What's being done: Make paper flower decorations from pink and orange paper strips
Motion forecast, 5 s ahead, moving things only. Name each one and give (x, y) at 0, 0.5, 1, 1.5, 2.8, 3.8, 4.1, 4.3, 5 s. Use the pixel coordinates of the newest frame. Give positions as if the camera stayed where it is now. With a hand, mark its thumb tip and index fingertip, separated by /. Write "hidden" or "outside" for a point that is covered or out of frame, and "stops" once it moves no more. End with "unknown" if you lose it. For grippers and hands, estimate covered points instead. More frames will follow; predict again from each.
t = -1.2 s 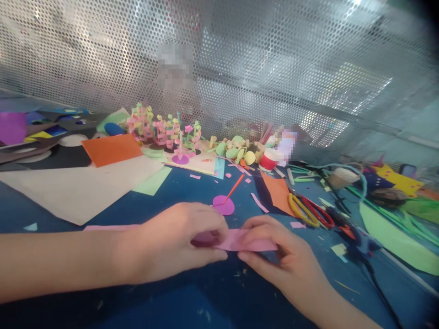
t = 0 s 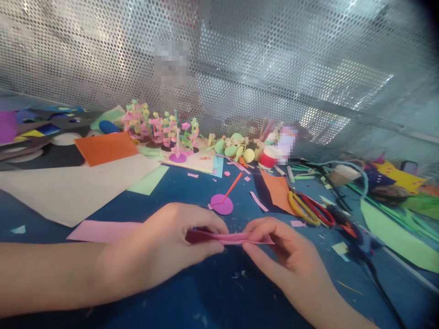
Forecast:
long pink paper strip: (192, 236) (193, 235) (192, 239) (194, 239) (133, 238) (225, 228) (226, 231) (231, 241) (228, 233)
left hand: (224, 244)/(225, 240) (226, 242)/(226, 244) (228, 248)/(229, 251) (230, 242)/(228, 250) (227, 238)/(226, 244) (225, 231)/(224, 233) (227, 233)/(228, 238) (231, 243)/(236, 248) (226, 232)/(227, 235)
right hand: (248, 244)/(255, 246) (248, 238)/(262, 236) (243, 246)/(254, 245) (242, 244)/(250, 243) (244, 240)/(243, 245) (254, 219)/(254, 229) (245, 233)/(240, 230) (234, 247)/(229, 250) (247, 234)/(244, 240)

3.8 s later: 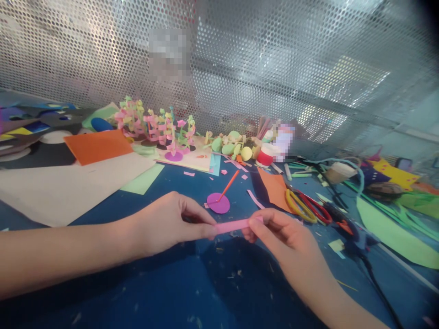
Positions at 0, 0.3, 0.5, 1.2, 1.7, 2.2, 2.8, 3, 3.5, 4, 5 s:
long pink paper strip: (219, 228) (221, 232) (225, 241) (223, 234) (225, 242) (222, 232) (221, 232) (221, 237) (224, 229) (226, 226) (238, 228)
left hand: (219, 231)/(219, 233) (222, 234)/(223, 238) (226, 244)/(231, 248) (220, 232)/(222, 235) (225, 244)/(227, 248) (219, 235)/(222, 237) (218, 231)/(220, 237) (219, 234)/(221, 243) (220, 233)/(220, 236) (218, 226)/(215, 235) (220, 238)/(219, 245)
right hand: (250, 218)/(250, 229) (240, 233)/(236, 230) (229, 248)/(224, 250) (242, 234)/(239, 240) (237, 240)/(234, 249) (246, 229)/(245, 237) (246, 226)/(245, 237) (237, 231)/(234, 239) (247, 223)/(246, 233) (249, 220)/(246, 228) (247, 224)/(246, 232)

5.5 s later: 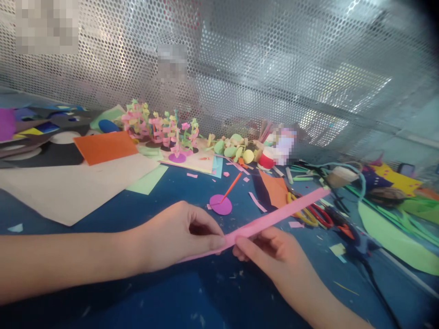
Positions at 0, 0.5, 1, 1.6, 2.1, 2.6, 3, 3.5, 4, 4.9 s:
long pink paper strip: (243, 232) (250, 229) (255, 225) (265, 222) (275, 217) (290, 209) (266, 209) (292, 220) (305, 214) (286, 216)
left hand: (228, 243)/(225, 250) (225, 243)/(222, 257) (231, 267)/(223, 254) (224, 235)/(223, 239) (223, 224)/(220, 228) (222, 210)/(220, 219) (222, 215)/(221, 225) (229, 231)/(230, 240) (224, 227)/(221, 242) (230, 253)/(223, 267)
right hand: (237, 240)/(234, 246) (244, 233)/(244, 239) (245, 230)/(246, 240) (252, 226)/(250, 234) (258, 222)/(255, 226) (270, 215)/(267, 212) (252, 223)/(247, 221) (240, 232)/(234, 234) (247, 226)/(245, 233) (231, 245)/(228, 253)

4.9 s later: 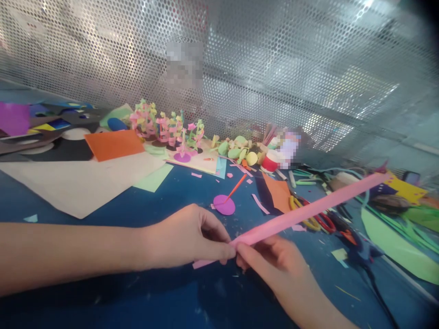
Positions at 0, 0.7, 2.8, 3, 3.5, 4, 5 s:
long pink paper strip: (292, 218) (304, 210) (231, 253) (233, 246) (231, 246) (236, 243) (249, 248)
left hand: (236, 251)/(227, 264) (237, 252)/(231, 263) (238, 234)/(253, 234) (234, 228)/(245, 235) (233, 227)/(238, 236) (237, 237)/(244, 240) (242, 251)/(246, 244)
right hand: (236, 243)/(233, 251) (251, 234)/(253, 246) outside/(250, 325) (254, 271)/(244, 296) (242, 262)/(238, 251) (246, 254)/(245, 258) (258, 252)/(254, 258)

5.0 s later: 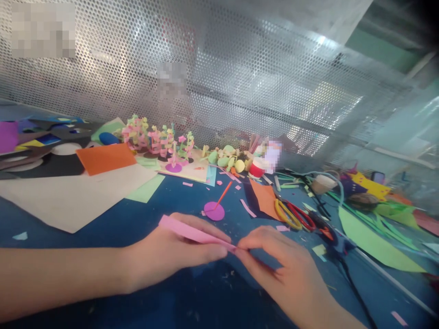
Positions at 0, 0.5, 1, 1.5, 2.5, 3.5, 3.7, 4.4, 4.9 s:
long pink paper strip: (233, 248) (237, 246) (236, 248) (240, 233) (227, 203) (268, 174) (273, 177) (246, 174) (220, 204)
purple disc with orange stem: (215, 208) (215, 208) (215, 208) (215, 208) (215, 208) (228, 194) (236, 185) stops
left hand: (226, 249)/(231, 244) (220, 235)/(221, 234) (218, 250)/(226, 234) (210, 227)/(220, 229) (178, 182)/(178, 185) (228, 191)/(228, 192) (236, 183)/(235, 183) (254, 195)/(257, 181) (228, 203)/(233, 201)
right hand: (241, 251)/(239, 256) (240, 247)/(236, 249) (241, 249)/(233, 252) (248, 239)/(242, 237) (261, 213)/(261, 223) (293, 189)/(291, 199) (304, 187)/(303, 198) (277, 198)/(274, 211) (240, 227)/(234, 234)

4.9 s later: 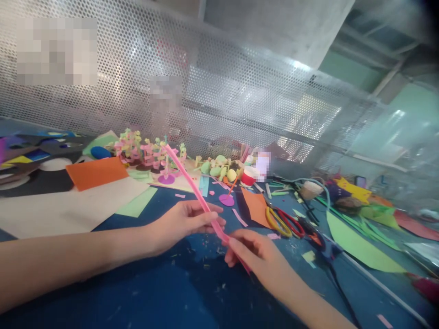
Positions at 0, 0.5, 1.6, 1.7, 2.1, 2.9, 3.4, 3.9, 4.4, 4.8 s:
long pink paper strip: (210, 216) (210, 219) (193, 207) (196, 210) (180, 171) (177, 153) stops
yellow and red handled scissors: (279, 218) (279, 218) (275, 215) (276, 217) (292, 196) (228, 221) (226, 219) (227, 222) stops
left hand: (217, 215)/(223, 212) (215, 217)/(220, 216) (214, 213)/(216, 213) (213, 213)/(215, 213) (197, 175)/(198, 174) (191, 157)/(195, 153) (195, 161)/(200, 155) stops
right hand: (229, 239)/(224, 245) (230, 238)/(229, 246) (279, 220)/(281, 218) (278, 222)/(283, 223) (282, 185)/(279, 203) (229, 257)/(253, 261) (231, 256)/(254, 259) (234, 251)/(250, 259) (241, 254)/(250, 260) (232, 253)/(249, 262)

